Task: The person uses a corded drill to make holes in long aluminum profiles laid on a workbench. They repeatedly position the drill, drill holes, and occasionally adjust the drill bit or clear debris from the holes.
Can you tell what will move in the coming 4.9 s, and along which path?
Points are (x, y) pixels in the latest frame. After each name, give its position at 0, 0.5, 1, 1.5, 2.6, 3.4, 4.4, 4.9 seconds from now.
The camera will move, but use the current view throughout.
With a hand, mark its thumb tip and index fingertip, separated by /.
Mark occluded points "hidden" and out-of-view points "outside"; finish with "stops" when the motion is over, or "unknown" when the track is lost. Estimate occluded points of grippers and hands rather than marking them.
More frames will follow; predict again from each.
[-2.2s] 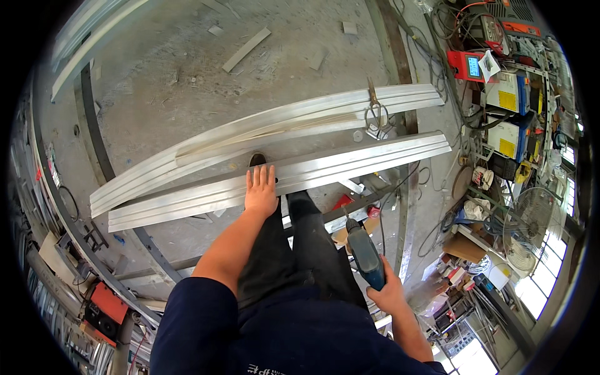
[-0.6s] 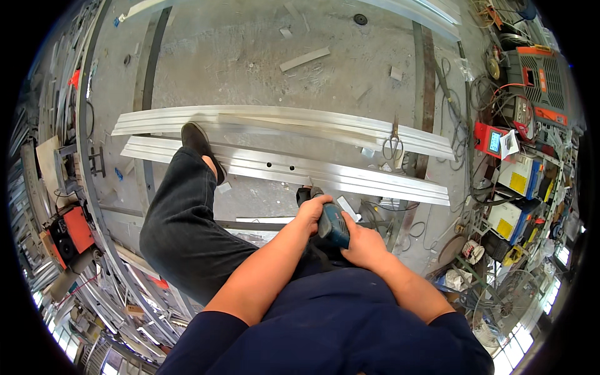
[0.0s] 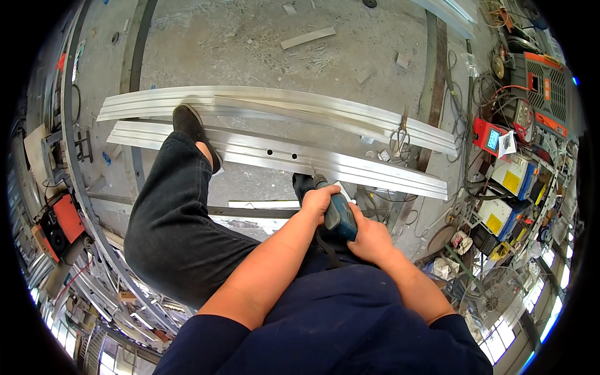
blue corded electric drill: (338, 214) (337, 212) (337, 212) (338, 213) (336, 206) (325, 212) (320, 198) (311, 199)
left hand: (338, 185)/(338, 192) (337, 184)/(336, 189) (336, 184)/(335, 190) (337, 184)/(336, 189) (337, 179)/(340, 188) (327, 186)/(331, 195) (323, 173)/(330, 184) (316, 174)/(322, 185)
right hand: (351, 241)/(352, 202) (349, 239)/(351, 200) (350, 239)/(351, 200) (350, 240)/(353, 201) (351, 233)/(351, 193) (340, 239)/(341, 199) (344, 221)/(337, 184) (334, 223)/(329, 187)

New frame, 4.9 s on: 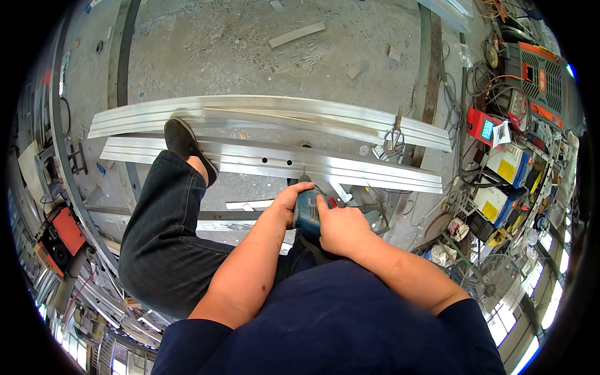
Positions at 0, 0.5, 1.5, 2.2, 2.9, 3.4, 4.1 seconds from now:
blue corded electric drill: (308, 208) (313, 210) (335, 211) (348, 203) (347, 201) (348, 199) (349, 192)
left hand: (311, 182)/(319, 192) (316, 184)/(322, 194) (334, 183)/(337, 191) (342, 180)/(344, 185) (340, 178)/(341, 184) (340, 175)/(343, 184) (339, 167)/(342, 177)
right hand: (331, 232)/(326, 197) (333, 236)/(329, 200) (351, 237)/(347, 197) (365, 231)/(360, 192) (365, 228)/(357, 190) (367, 227)/(359, 189) (370, 218)/(358, 181)

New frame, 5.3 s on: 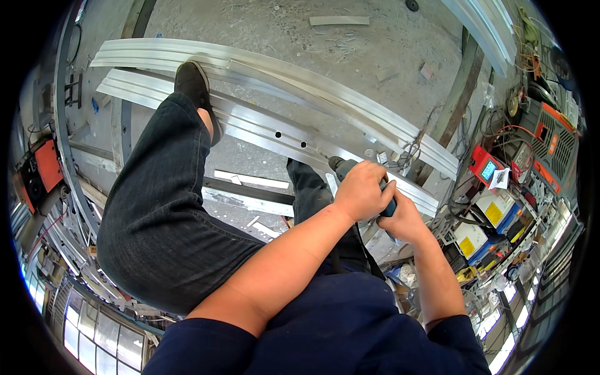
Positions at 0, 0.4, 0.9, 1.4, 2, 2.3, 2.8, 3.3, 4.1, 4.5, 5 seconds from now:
blue corded electric drill: (366, 185) (366, 186) (369, 184) (368, 186) (367, 185) (364, 189) (355, 196) (354, 198) (357, 202) stops
left hand: (391, 184)/(381, 183) (391, 186)/(381, 185) (390, 187)/(375, 178) (388, 188)/(376, 178) (387, 188)/(375, 177) (385, 193)/(371, 179) (355, 165)/(353, 174) (352, 168)/(351, 177) (355, 173)/(352, 180) stops
right hand: (380, 220)/(381, 196) (380, 221)/(380, 197) (382, 217)/(380, 191) (381, 218)/(379, 193) (378, 218)/(379, 194) (373, 223)/(376, 193) (365, 227)/(371, 189) (366, 229)/(369, 192) (366, 234)/(371, 197) stops

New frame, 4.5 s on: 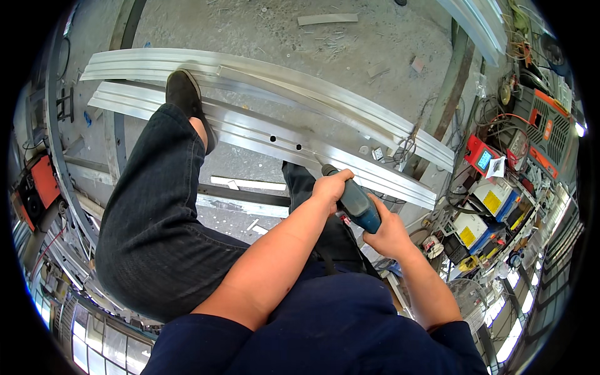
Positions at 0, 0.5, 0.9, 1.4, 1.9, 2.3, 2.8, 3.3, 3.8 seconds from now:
blue corded electric drill: (355, 201) (358, 200) (357, 198) (357, 197) (361, 187) (364, 184) (369, 183) stops
left hand: (352, 172)/(349, 182) (354, 171)/(350, 182) (353, 170)/(350, 180) (354, 169)/(350, 179) (353, 158)/(352, 167) (354, 154)/(354, 165) (359, 154)/(359, 166) stops
right hand: (368, 233)/(369, 195) (370, 232)/(372, 193) (370, 231)/(372, 193) (370, 230)/(371, 191) (379, 219)/(373, 179) (381, 215)/(376, 176) (389, 212)/(380, 175) stops

